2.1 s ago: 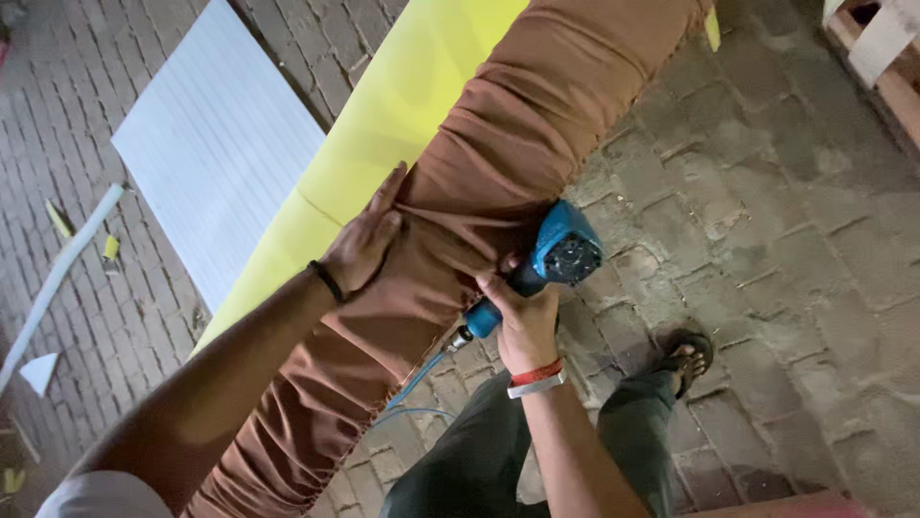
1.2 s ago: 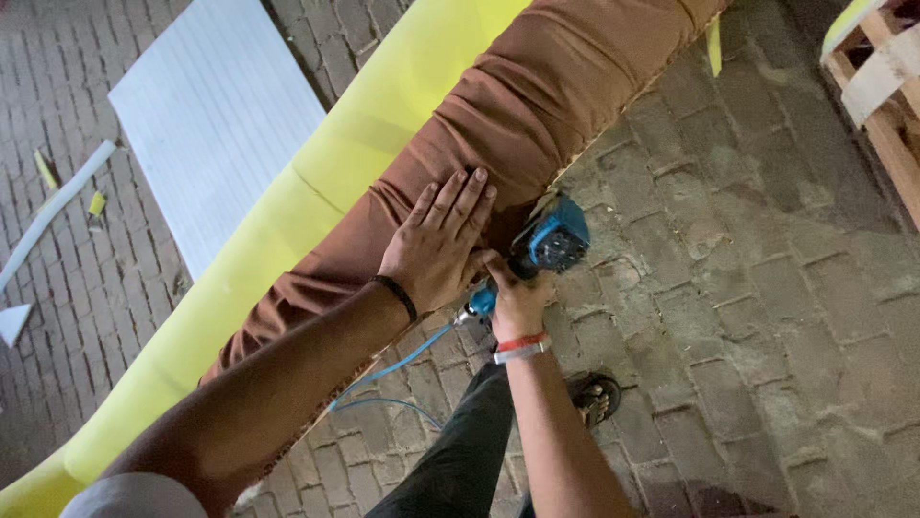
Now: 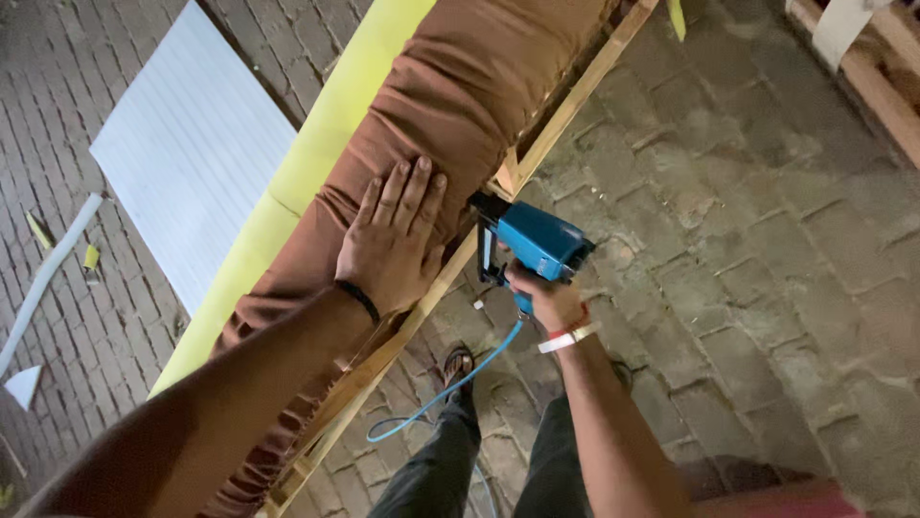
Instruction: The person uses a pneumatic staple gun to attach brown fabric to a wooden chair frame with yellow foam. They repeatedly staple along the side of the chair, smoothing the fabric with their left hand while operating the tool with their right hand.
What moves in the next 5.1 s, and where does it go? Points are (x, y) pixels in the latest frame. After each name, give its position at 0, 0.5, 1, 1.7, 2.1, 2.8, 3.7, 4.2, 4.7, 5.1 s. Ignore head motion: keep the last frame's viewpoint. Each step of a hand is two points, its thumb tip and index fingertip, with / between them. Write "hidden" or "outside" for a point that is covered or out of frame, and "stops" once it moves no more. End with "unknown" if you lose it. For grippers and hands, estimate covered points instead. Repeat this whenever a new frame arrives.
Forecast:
blue pneumatic staple gun: (529, 248) (501, 278) (496, 323) (436, 342) (442, 332) (475, 348) (446, 339) (448, 339) (462, 330) (482, 292)
brown upholstery fabric: (410, 173) (401, 183) (380, 247) (358, 299) (371, 286) (352, 306) (360, 305) (367, 298) (369, 278) (379, 259)
left hand: (441, 249)/(438, 177) (432, 256)/(436, 174) (408, 248)/(398, 180) (299, 287)/(306, 252) (315, 256)/(310, 246) (273, 351)/(248, 292) (350, 290)/(328, 229) (306, 294)/(290, 238) (383, 315)/(369, 247) (401, 304)/(387, 237)
right hand: (513, 271)/(507, 247) (490, 299)/(487, 281) (470, 331)/(472, 333) (380, 352)/(408, 346) (383, 345)/(425, 323) (413, 353)/(442, 347) (384, 358)/(418, 325) (394, 353)/(426, 329) (404, 337)/(438, 312) (423, 305)/(456, 280)

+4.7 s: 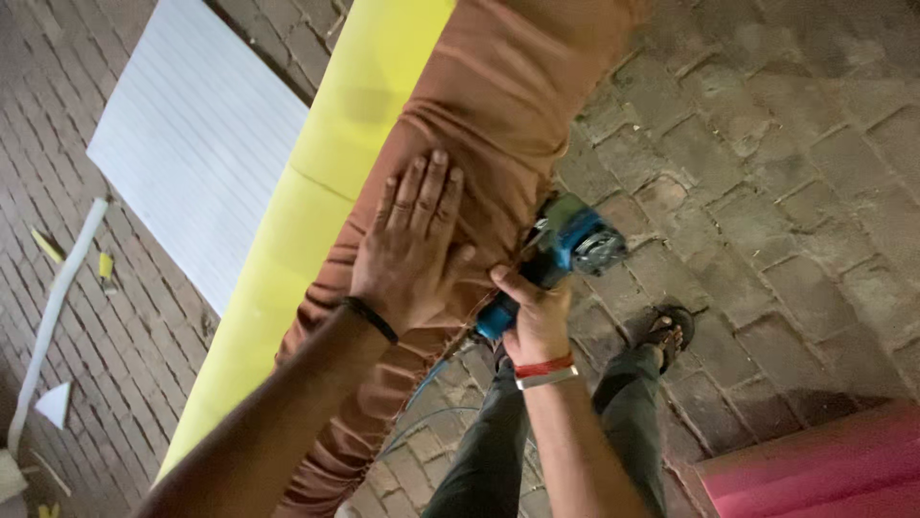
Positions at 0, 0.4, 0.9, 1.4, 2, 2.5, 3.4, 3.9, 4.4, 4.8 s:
blue pneumatic staple gun: (558, 255) (573, 212) (565, 202) (596, 211) (588, 241) (612, 284) (575, 371) (294, 415) outside outside
brown upholstery fabric: (446, 209) (459, 184) (455, 186) (460, 186) (458, 180) (457, 191) (219, 445) stops
left hand: (470, 245)/(449, 166) (490, 230)/(472, 151) (502, 242)/(485, 161) (496, 245)/(497, 163) (488, 246)/(493, 159) (495, 250)/(501, 160) (494, 443)/(434, 309) (261, 515)/(204, 463) outside outside
right hand: (494, 269)/(524, 241) (509, 232)/(538, 205) (525, 241)/(532, 230) (575, 234)/(575, 228) (562, 259)/(567, 248) (612, 290)/(579, 277) (570, 375)/(522, 354) (273, 410)/(270, 416) outside outside

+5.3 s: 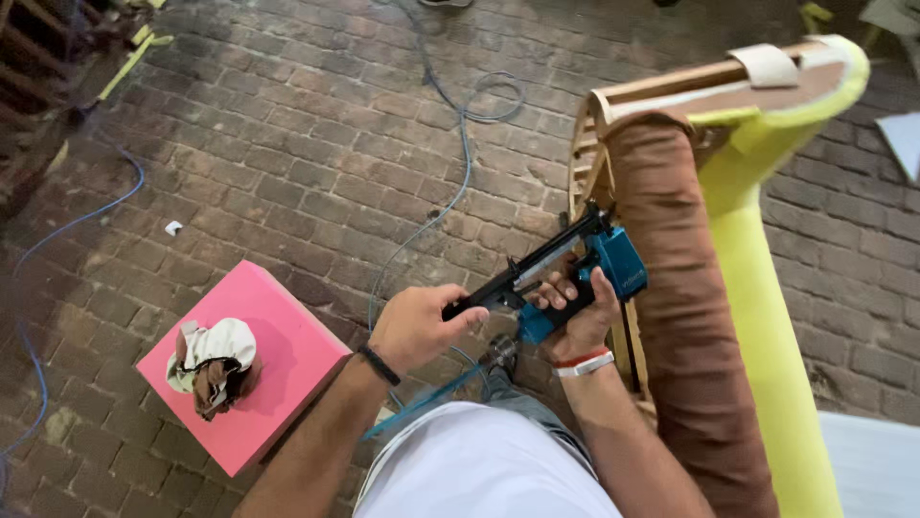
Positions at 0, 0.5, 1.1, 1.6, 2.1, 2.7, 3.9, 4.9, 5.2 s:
blue pneumatic staple gun: (578, 273) (482, 101) outside outside outside outside outside outside outside
left hand: (483, 309)/(466, 305) (402, 131)/(399, 138) outside outside outside outside outside outside outside
right hand: (599, 268)/(572, 261) (496, 90)/(472, 92) outside outside outside outside outside outside outside

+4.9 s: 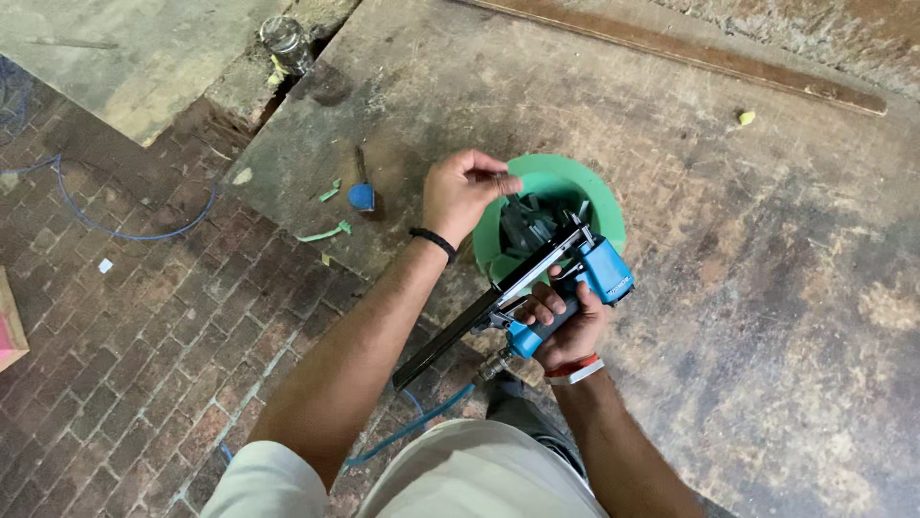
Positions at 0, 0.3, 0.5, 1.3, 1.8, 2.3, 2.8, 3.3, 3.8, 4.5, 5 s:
blue pneumatic staple gun: (561, 285) (518, 335) (435, 378) outside outside outside outside outside outside outside outside
strip of metal staples: (507, 191) (464, 301) (377, 386) outside hidden hidden hidden hidden hidden hidden hidden
left hand: (518, 179)/(503, 167) (425, 289)/(422, 271) (333, 391)/(330, 384) outside outside outside outside outside outside outside outside
right hand: (586, 285)/(556, 274) (542, 337)/(511, 325) (453, 382)/(422, 376) outside outside outside outside outside outside outside outside

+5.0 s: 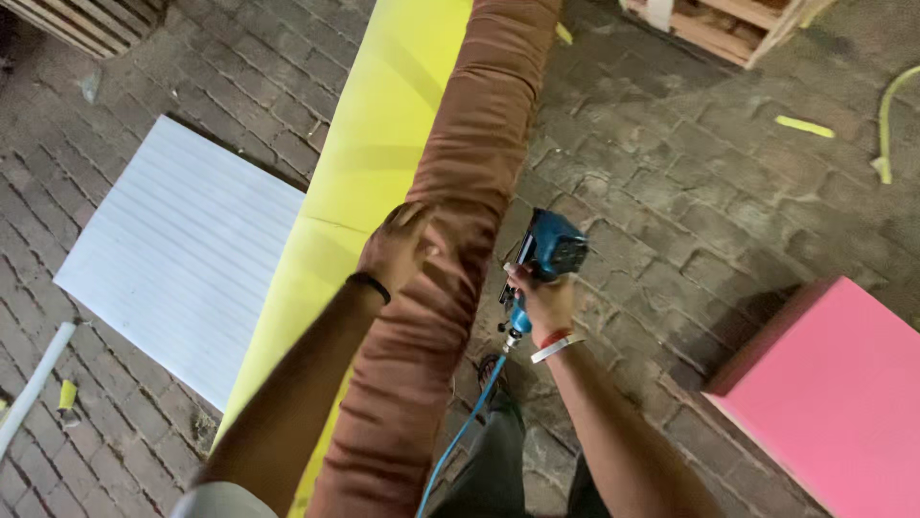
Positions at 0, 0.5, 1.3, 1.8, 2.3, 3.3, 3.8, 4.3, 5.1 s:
blue pneumatic staple gun: (543, 259) (520, 220) (527, 219) (522, 226) (528, 259) (511, 290) (498, 320) (501, 336) (490, 349)
brown upholstery fabric: (446, 245) (431, 256) (421, 253) (415, 254) (398, 256) (380, 282) (364, 293) (363, 307) (356, 326)
left hand: (437, 247)/(436, 206) (437, 224)/(429, 211) (479, 231)/(464, 185) (489, 231)/(480, 186) (483, 240)/(474, 184) (468, 266)/(452, 222) (454, 255)/(449, 220) (456, 255)/(451, 219) (445, 332)/(437, 275)
right hand: (510, 261)/(517, 266) (482, 240)/(491, 237) (489, 238)/(502, 228) (496, 254)/(502, 245) (518, 283)/(519, 274) (509, 314)/(510, 298) (497, 336)/(500, 324) (502, 356)/(507, 335) (491, 368)/(500, 361)

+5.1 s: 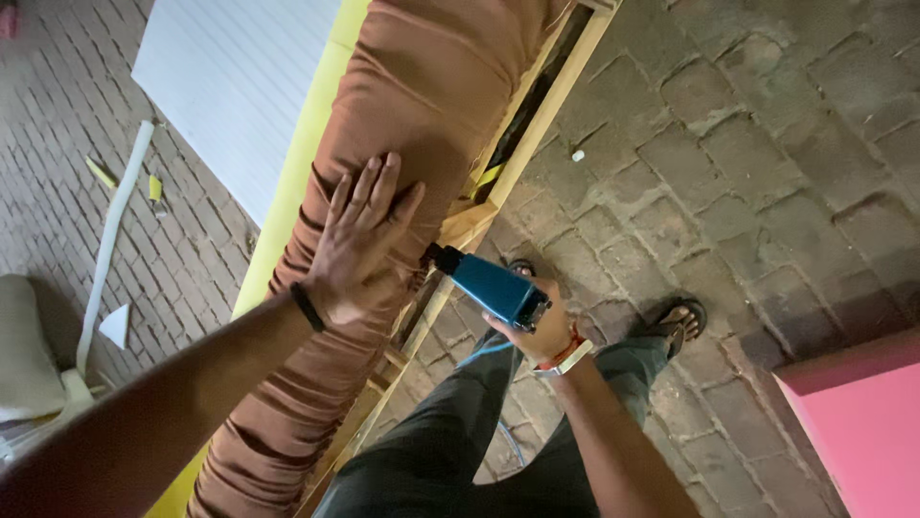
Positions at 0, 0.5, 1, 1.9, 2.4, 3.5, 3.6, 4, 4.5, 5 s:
blue pneumatic staple gun: (492, 288) (554, 252) (640, 5) (653, 40) (642, 45) (575, 125) (557, 136) (563, 135) (551, 159) (582, 111)
brown upholstery fabric: (381, 194) (424, 118) (485, 7) outside outside (438, 22) (434, 29) (434, 28) (428, 40) (429, 29)
left hand: (408, 267)/(417, 178) (412, 148)/(368, 44) outside (545, 32)/outside (529, 48)/outside outside outside outside outside outside
right hand: (484, 313)/(500, 307) (523, 278)/(535, 264) (567, 25)/(590, 26) (623, 78)/(629, 79) (618, 82)/(632, 60) (551, 158)/(570, 120) (541, 165)/(558, 143) (541, 165)/(548, 150) (601, 125)/(569, 140) (562, 137)/(575, 114)

